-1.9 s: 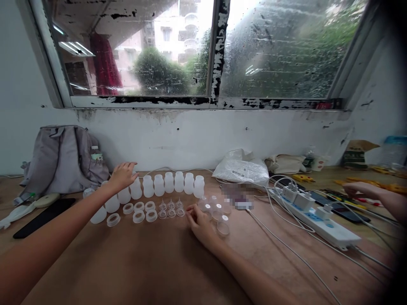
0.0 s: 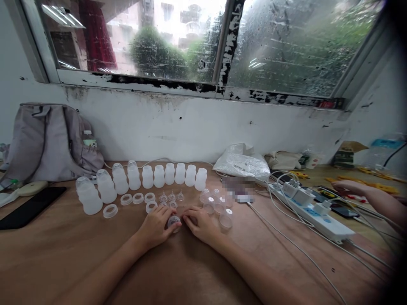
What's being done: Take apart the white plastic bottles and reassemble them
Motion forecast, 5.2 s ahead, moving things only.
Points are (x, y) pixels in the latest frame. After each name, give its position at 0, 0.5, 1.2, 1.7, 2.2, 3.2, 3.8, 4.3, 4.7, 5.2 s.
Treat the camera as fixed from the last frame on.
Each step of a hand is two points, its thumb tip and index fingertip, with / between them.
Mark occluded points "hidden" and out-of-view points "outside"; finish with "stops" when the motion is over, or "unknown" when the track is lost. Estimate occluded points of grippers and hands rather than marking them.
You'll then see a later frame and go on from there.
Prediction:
white screw collar ring: (174, 223) (179, 220) (187, 220) (191, 215) (194, 209) (184, 208) (183, 213) (183, 213) (183, 219) (183, 218)
clear silicone nipple: (174, 221) (176, 219) (184, 219) (190, 214) (194, 208) (189, 205) (188, 211) (188, 211) (189, 217) (189, 215)
white plastic bottle body: (148, 177) (148, 177) (148, 177) (148, 177) (150, 179) (171, 221) (167, 222) (165, 226) stops
left hand: (179, 222)/(177, 217) (176, 210)/(178, 213) (179, 237)/(186, 222) (167, 198)/(170, 191) (153, 175)/(152, 173) (171, 232)/(175, 208) (172, 230)/(176, 210) (171, 226)/(177, 213) (172, 230)/(179, 214) (173, 231)/(179, 214)
right hand: (186, 217)/(181, 220) (184, 221)/(185, 219) (188, 218)/(192, 217) (192, 213)/(187, 206) (193, 206)/(190, 203) (192, 206)/(190, 199) (191, 207)/(190, 209) (192, 207)/(189, 207) (192, 206)/(202, 223) (191, 212)/(191, 212)

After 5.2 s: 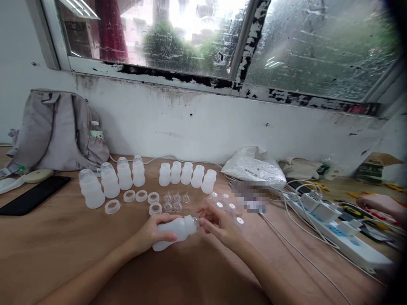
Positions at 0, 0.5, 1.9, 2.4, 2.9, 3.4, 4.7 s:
white screw collar ring: (190, 225) (189, 227) hidden (192, 225) (191, 224) (184, 211) (186, 224)
clear silicone nipple: (196, 222) (195, 224) hidden (199, 223) (198, 221) (190, 206) (192, 222)
white plastic bottle body: (170, 234) (173, 234) hidden (176, 232) (174, 230) (169, 220) (170, 231)
clear dome bottle cap: (217, 210) (217, 210) (217, 210) (217, 209) (207, 213) (205, 199) (193, 224)
right hand: (199, 218)/(198, 218) (196, 219)/(200, 227) (193, 229)/(187, 224) (220, 200)/(215, 198) (210, 205)/(210, 204) (215, 199)/(212, 195) (195, 222)/(188, 215)

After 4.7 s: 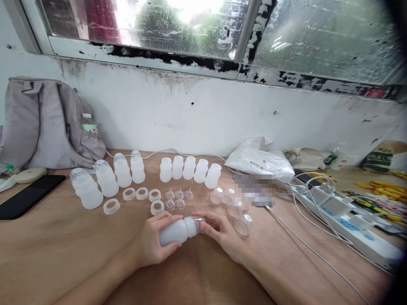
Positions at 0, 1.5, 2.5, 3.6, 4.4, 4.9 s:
white screw collar ring: (190, 226) hidden (150, 160) stops
clear silicone nipple: (197, 225) hidden (150, 155) stops
white plastic bottle body: (174, 234) (153, 174) stops
clear dome bottle cap: (198, 225) (153, 155) (150, 156) stops
white screw collar ring: (157, 208) (157, 208) (157, 210) (178, 233) (180, 234) (184, 231)
clear silicone nipple: (180, 203) (180, 203) (180, 205) (178, 230) (179, 230) (183, 228)
left hand: (177, 244)/(183, 219) (158, 157)/(155, 150) (163, 217)/(159, 213) (185, 245)/(185, 227) (179, 226)/(180, 229) (179, 225)/(181, 221)
right hand: (200, 224)/(193, 216) (203, 210)/(201, 206) (183, 228)/(177, 209) (197, 222)/(189, 224) (195, 235)/(181, 219) (184, 232)/(183, 225)

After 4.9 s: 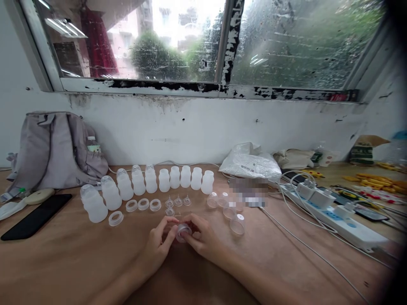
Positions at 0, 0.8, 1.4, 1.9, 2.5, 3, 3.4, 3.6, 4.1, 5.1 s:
white screw collar ring: (183, 233) (187, 229) (189, 231) (191, 230) (188, 232) (174, 225) (180, 213) (180, 214) (187, 207) (183, 220)
clear silicone nipple: (183, 231) (186, 229) (186, 231) (188, 230) (186, 230) (177, 225) (186, 214) (185, 215) (193, 208) (190, 217)
white plastic bottle body: (164, 180) (164, 180) (164, 180) (164, 180) (164, 180) (164, 180) (164, 180) (164, 180) (169, 189) (169, 228)
left hand: (178, 226)/(180, 223) (183, 234)/(185, 224) (182, 251)/(186, 229) (185, 251)/(188, 227) (187, 238)/(188, 228) (172, 222)/(175, 219) (161, 186)/(162, 175) (164, 182)/(165, 172) (172, 195)/(171, 180) (173, 236)/(177, 217)
right hand: (183, 233)/(182, 226) (188, 227)/(190, 227) (191, 228)/(191, 225) (193, 228)/(191, 225) (191, 231)/(187, 228) (183, 226)/(176, 221) (188, 214)/(188, 220) (188, 214)/(189, 220) (195, 207)/(194, 210) (193, 214)/(192, 217)

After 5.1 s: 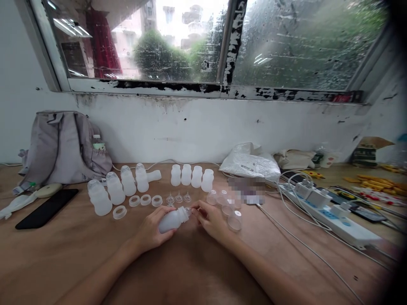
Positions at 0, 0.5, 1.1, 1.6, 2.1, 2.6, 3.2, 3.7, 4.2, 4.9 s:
white screw collar ring: (183, 214) (185, 220) (186, 221) (190, 217) (190, 220) (181, 212) (185, 214) (184, 217) (186, 212) (200, 207)
clear silicone nipple: (189, 212) (191, 218) (192, 220) (196, 213) (197, 217) (188, 207) (191, 211) (190, 214) (191, 208) (202, 201)
white plastic bottle body: (169, 222) (170, 225) (174, 227) (177, 226) (176, 226) (170, 221) (170, 223) (169, 224) (173, 222) (195, 217)
clear dome bottle cap: (212, 197) (212, 197) (212, 197) (212, 197) (211, 199) (195, 201) (190, 211) (190, 214) (191, 209) (202, 201)
left hand: (173, 229)/(177, 212) (175, 235)/(180, 214) (178, 237)/(182, 213) (182, 233)/(182, 210) (180, 237)/(185, 212) (175, 228)/(176, 206) (175, 230)/(178, 210) (175, 232)/(178, 213) (176, 228)/(180, 211) (158, 178)/(157, 170)
right hand: (193, 210)/(191, 213) (190, 212)/(196, 221) (186, 220)/(184, 216) (201, 199)/(194, 204) (217, 195)/(211, 187) (204, 198)/(201, 191) (197, 207)/(192, 201) (194, 211)/(190, 207) (192, 211)/(188, 201) (198, 211)/(201, 193)

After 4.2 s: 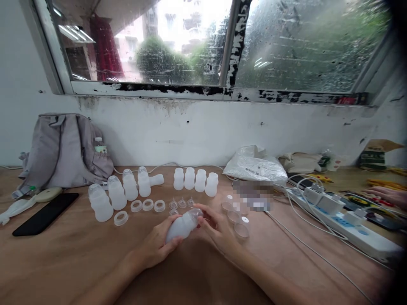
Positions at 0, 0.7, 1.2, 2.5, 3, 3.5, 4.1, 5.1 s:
white screw collar ring: (191, 219) (205, 214) (204, 212) (196, 209) (193, 207) (197, 201) (169, 169) (166, 172)
clear silicone nipple: (196, 215) (207, 208) (206, 206) (197, 202) (193, 200) (197, 194) (169, 163) (166, 168)
white plastic bottle body: (177, 230) (199, 227) (199, 226) (196, 224) (192, 221) (195, 214) (169, 181) (166, 182)
clear dome bottle cap: (196, 215) (207, 207) (207, 205) (197, 202) (193, 200) (198, 194) (169, 163) (166, 168)
left hand: (181, 237)/(185, 218) (160, 182)/(159, 174) (163, 181)/(163, 174) (158, 186)/(163, 186) (154, 190)/(164, 187) (203, 209)/(208, 191) (172, 168)/(169, 159) (158, 191)/(157, 184)
right hand: (197, 218)/(192, 207) (204, 218)/(206, 198) (203, 217)/(207, 197) (199, 224)/(203, 199) (194, 234)/(196, 209) (192, 227)/(197, 212) (195, 222)/(198, 206) (195, 222)/(194, 211)

